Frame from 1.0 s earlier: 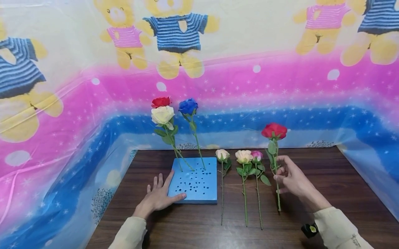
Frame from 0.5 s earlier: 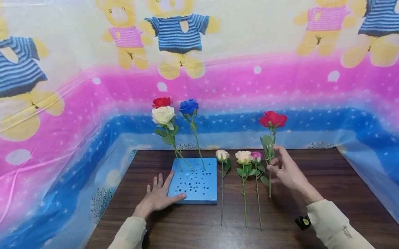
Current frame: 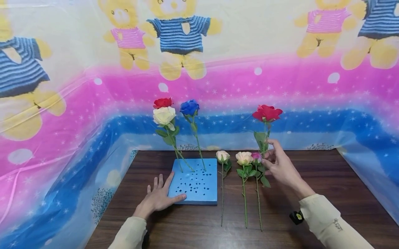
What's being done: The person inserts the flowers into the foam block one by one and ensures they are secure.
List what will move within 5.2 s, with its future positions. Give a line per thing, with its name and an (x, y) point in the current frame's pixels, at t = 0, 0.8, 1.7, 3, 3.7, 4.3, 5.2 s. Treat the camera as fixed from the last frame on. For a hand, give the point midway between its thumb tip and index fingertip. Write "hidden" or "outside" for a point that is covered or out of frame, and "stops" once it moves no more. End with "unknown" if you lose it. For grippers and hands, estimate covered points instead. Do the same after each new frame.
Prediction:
large red rose: (267, 130) (253, 123) (228, 122) (193, 123) (175, 133) (172, 138) (172, 142)
right hand: (255, 150) (241, 142) (216, 142) (187, 144) (172, 152) (169, 156) (169, 158)

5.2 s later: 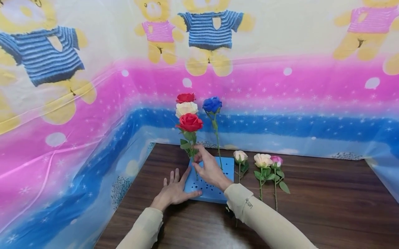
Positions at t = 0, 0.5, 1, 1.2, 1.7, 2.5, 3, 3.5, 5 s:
right hand: (188, 154) (189, 155) (194, 152) (198, 149) (210, 145) (248, 140) (272, 140) (279, 152) (268, 183)

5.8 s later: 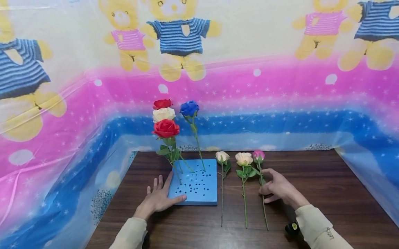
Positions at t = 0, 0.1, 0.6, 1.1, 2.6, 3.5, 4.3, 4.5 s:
pink rose: (260, 169) (260, 168) (260, 155) (257, 140) (212, 128) (195, 133) (190, 138) (190, 138)
right hand: (254, 178) (255, 177) (253, 167) (249, 153) (208, 142) (193, 146) (188, 150) (188, 151)

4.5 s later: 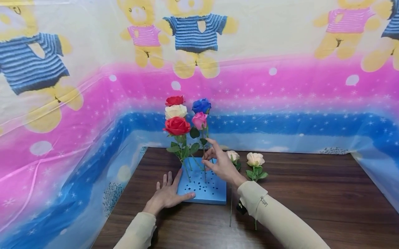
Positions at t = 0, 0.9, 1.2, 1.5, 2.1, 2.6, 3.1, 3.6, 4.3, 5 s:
right hand: (199, 149) (199, 152) (201, 150) (203, 149) (210, 144) (227, 141) (244, 138) (253, 143) (252, 163) (247, 181)

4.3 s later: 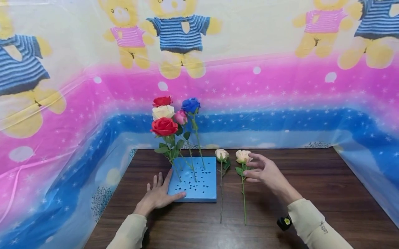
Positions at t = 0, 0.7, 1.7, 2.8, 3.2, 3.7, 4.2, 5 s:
peach rose: (243, 171) (244, 171) (243, 171) (245, 166) (252, 154) (258, 143) (262, 131) (254, 122)
right hand: (240, 161) (237, 178) (235, 182) (241, 173) (245, 165) (249, 155) (251, 146) (242, 139)

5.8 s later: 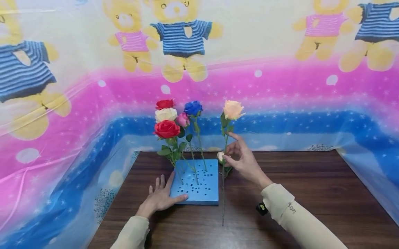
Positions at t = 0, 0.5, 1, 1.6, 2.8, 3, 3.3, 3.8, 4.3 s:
peach rose: (228, 127) (216, 131) (210, 134) (206, 137) (194, 137) stops
right hand: (220, 144) (209, 148) (203, 150) (200, 152) (200, 155) (202, 154) (209, 151) (223, 146) (229, 150)

